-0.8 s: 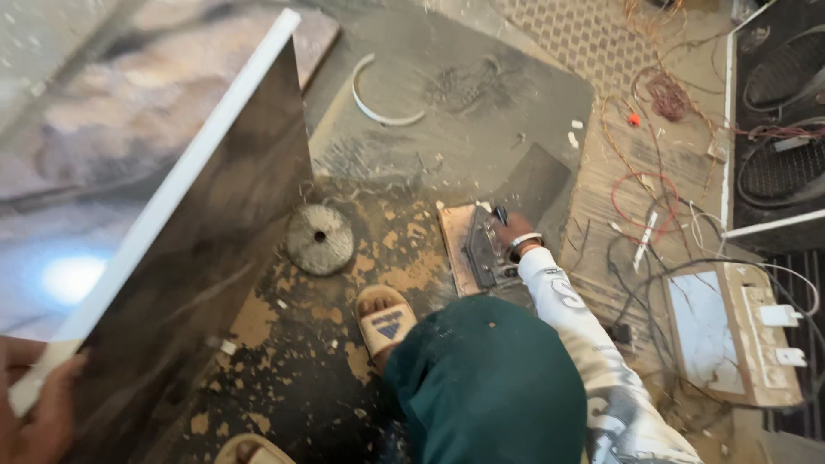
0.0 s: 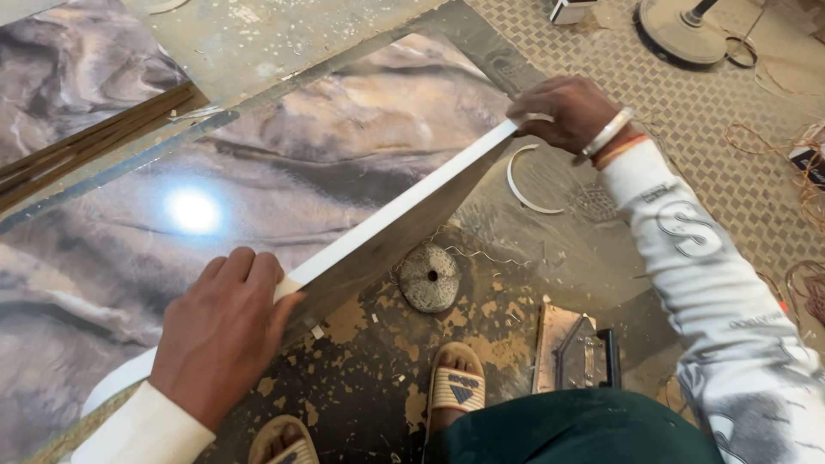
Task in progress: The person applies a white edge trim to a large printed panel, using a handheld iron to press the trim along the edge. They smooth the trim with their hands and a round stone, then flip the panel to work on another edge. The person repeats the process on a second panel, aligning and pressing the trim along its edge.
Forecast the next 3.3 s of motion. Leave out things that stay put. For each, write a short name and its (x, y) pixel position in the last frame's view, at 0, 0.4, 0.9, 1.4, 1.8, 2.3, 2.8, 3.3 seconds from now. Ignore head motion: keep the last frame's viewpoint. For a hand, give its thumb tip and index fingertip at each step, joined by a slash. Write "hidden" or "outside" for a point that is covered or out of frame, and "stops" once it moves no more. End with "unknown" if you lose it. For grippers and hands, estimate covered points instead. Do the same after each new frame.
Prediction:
large dark printed panel: (361, 264) (357, 264) (346, 274) (345, 281) (346, 273) (333, 285) (320, 291) (328, 302)
white edge trim strip: (355, 240) (353, 248) (341, 260) (338, 265) (341, 258) (329, 269) (316, 276) (315, 295)
left hand: (297, 296)/(268, 283) (298, 305)/(269, 286) (301, 303)/(273, 285) (301, 308)/(274, 289) (302, 299)/(272, 286) (308, 304)/(280, 289) (309, 300)/(276, 284) (306, 320)/(278, 306)
right hand: (517, 130)/(510, 114) (519, 133)/(517, 119) (495, 154)/(489, 139) (506, 144)/(503, 133) (476, 165)/(471, 155) (440, 195)/(441, 184) (331, 221)/(346, 182) (291, 258)/(332, 206)

